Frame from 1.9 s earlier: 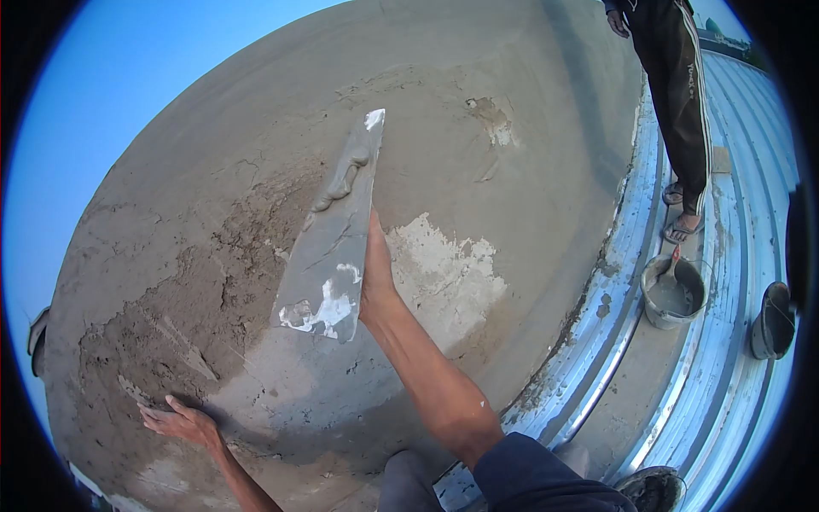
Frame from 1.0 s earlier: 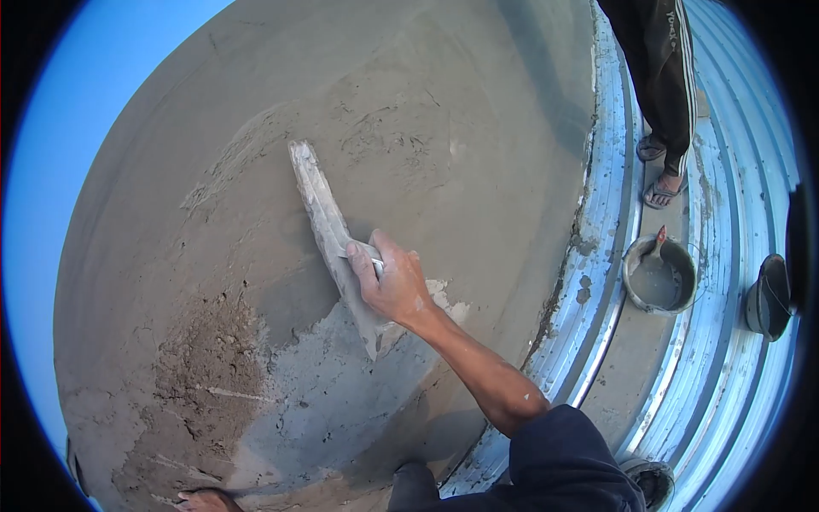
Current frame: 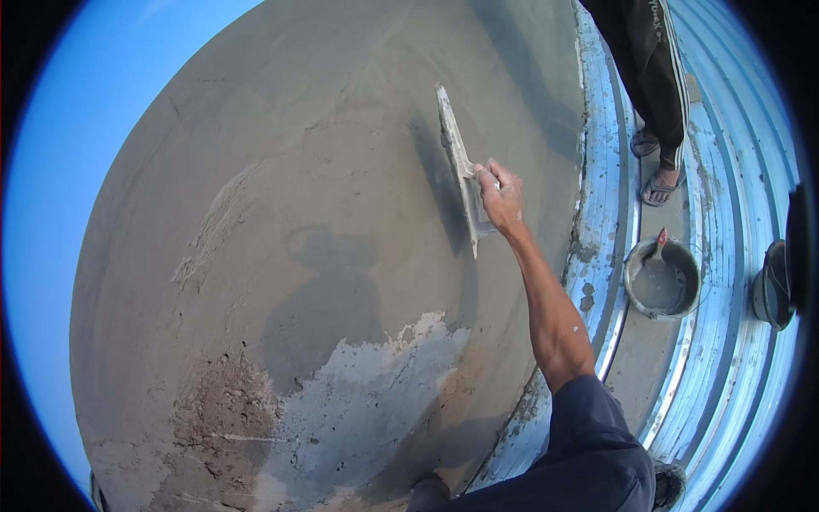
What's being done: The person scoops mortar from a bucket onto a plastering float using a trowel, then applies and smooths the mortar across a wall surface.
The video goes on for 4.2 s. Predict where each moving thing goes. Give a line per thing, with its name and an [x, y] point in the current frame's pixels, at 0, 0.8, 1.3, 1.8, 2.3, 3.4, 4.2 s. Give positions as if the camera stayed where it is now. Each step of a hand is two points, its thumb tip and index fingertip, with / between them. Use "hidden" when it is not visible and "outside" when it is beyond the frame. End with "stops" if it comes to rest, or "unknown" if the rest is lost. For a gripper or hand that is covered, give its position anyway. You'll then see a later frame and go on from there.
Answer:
long tapered plastering float: [459, 166] [461, 186] [319, 201] [501, 215] [355, 308] [500, 242] [494, 255]
left hand: [168, 480]/[154, 485] [180, 473]/[165, 480] [192, 506]/outside [182, 492]/[169, 500] [186, 504]/[172, 511] [189, 490]/[175, 499] outside
right hand: [478, 170]/[490, 184] [477, 171]/[464, 187] [331, 174]/[341, 194] [518, 203]/[507, 222] [383, 312]/[398, 315] [516, 230]/[511, 247] [510, 246]/[500, 265]

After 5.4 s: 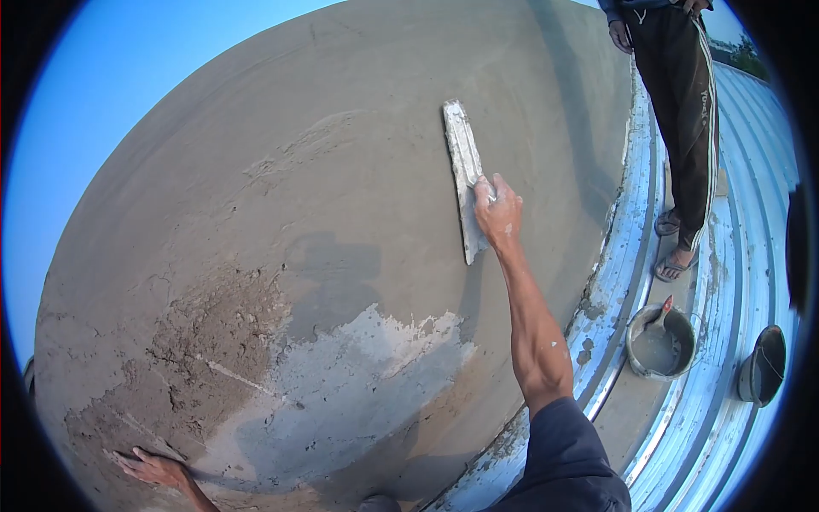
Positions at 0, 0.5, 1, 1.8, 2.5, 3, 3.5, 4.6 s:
long tapered plastering float: [466, 179] [481, 291] [433, 175] [239, 368] [250, 268] [393, 242] [388, 296] [503, 504]
left hand: [133, 449]/[113, 453] [131, 449]/[112, 455] [132, 450]/[114, 452] [132, 452]/[111, 456] [136, 453]/[115, 453] [140, 457]/[115, 454] [141, 460]/[115, 458] outside
right hand: [482, 181]/[490, 191] [500, 287]/[487, 299] [444, 158]/[436, 178] [252, 374]/[286, 373] [263, 283]/[297, 282] [404, 227]/[404, 238] [401, 297]/[409, 314] [523, 506]/[498, 499]

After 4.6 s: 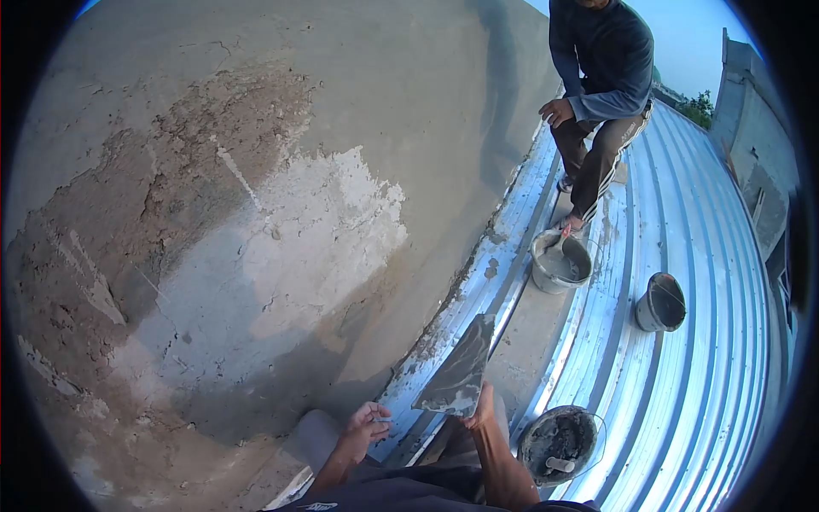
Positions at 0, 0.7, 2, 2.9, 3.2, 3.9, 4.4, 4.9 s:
long tapered plastering float: [461, 369] [437, 411] [409, 409] [437, 397] [470, 401] [553, 426] [546, 411] [536, 405]
small scooping trowel with pale handle: [563, 458] [563, 458] [555, 456] [545, 453] [543, 458] [562, 445] [567, 436] [585, 455]
left hand: [387, 424]/[384, 414] [400, 426]/[427, 431] [386, 425]/[396, 421] [426, 432]/[426, 417] [468, 434]/[473, 417] [554, 443]/[561, 438] [537, 452]/[546, 447] [512, 429]/[519, 433]
right hand: [481, 367]/[455, 363] [546, 422]/[548, 431] [548, 474]/[551, 464] [541, 462]/[535, 465] [549, 473]/[539, 478] [544, 478]/[557, 469] [544, 473]/[558, 461] [593, 476]/[579, 479]

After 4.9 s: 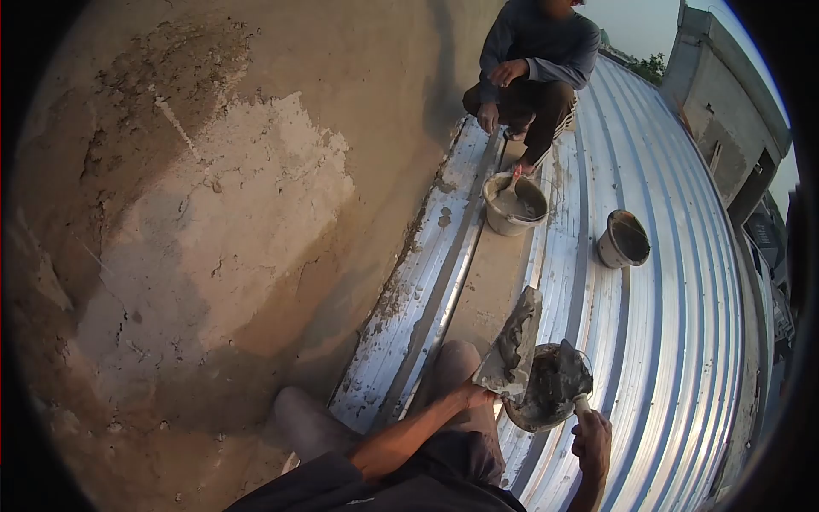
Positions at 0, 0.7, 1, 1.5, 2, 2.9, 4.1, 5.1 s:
long tapered plastering float: [513, 346] [451, 308] [431, 301] [374, 216] [321, 172] [312, 119] [338, 188] [258, 121]
small scooping trowel with pale handle: [577, 389] [544, 406] stops
left hand: [493, 374]/[502, 377] [432, 346]/[450, 337] [399, 318]/[427, 320] [182, 345]/[151, 331] [88, 323]/[46, 315] stops
right hand: [591, 409]/[576, 415] [525, 355]/[517, 359] [452, 294]/[425, 289] [388, 212]/[373, 215] [335, 166]/[320, 184] [323, 126]/[330, 139] [355, 181]/[341, 195] [278, 104]/[273, 141]

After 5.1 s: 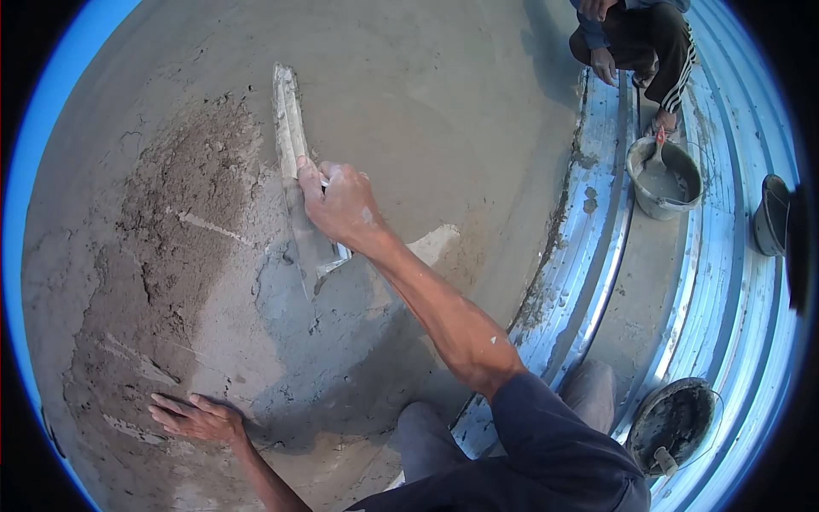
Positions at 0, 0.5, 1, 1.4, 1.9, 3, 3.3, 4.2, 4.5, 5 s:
long tapered plastering float: [296, 186] [452, 101] [444, 218] [469, 196] [361, 117] [491, 222] [460, 256] [493, 254] [498, 248] [430, 242]
right hand: [308, 161]/[327, 196] [474, 98]/[476, 112] [459, 203]/[461, 231] [485, 178]/[478, 197] [365, 92]/[369, 124] [502, 219]/[493, 233] [474, 251]/[467, 269] [506, 250]/[497, 260] [509, 245]/[506, 256] [451, 240]/[446, 251]

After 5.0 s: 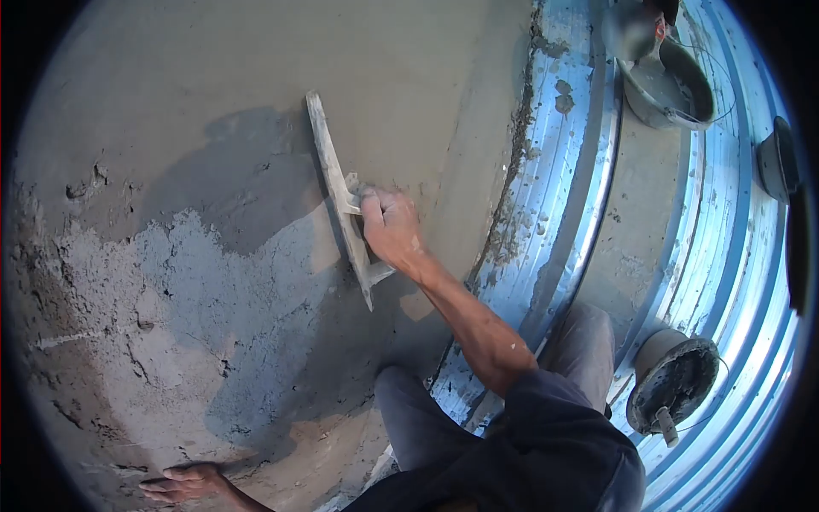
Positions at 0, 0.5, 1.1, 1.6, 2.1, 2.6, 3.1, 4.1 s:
long tapered plastering float: [340, 200] [501, 296] [519, 392] [483, 405] [479, 370] [490, 376] [502, 374] [608, 371]
small scooping trowel with pale handle: [663, 416] [663, 416] [663, 416] [663, 416] [665, 412] [689, 414] [673, 411] [652, 416]
left hand: [164, 474]/[141, 485] [160, 481]/[137, 491] [468, 416]/[500, 412] [436, 416]/[466, 405] [443, 396]/[472, 388] [462, 410]/[484, 396] [466, 398]/[487, 383] [583, 406]/[598, 388]
right hand: [369, 192]/[368, 206] [519, 262]/[490, 254] [565, 353]/[555, 322] [674, 387]/[679, 383] [666, 410]/[675, 417] [688, 442]/[694, 433] [659, 435]/[668, 427] [656, 433]/[644, 442]

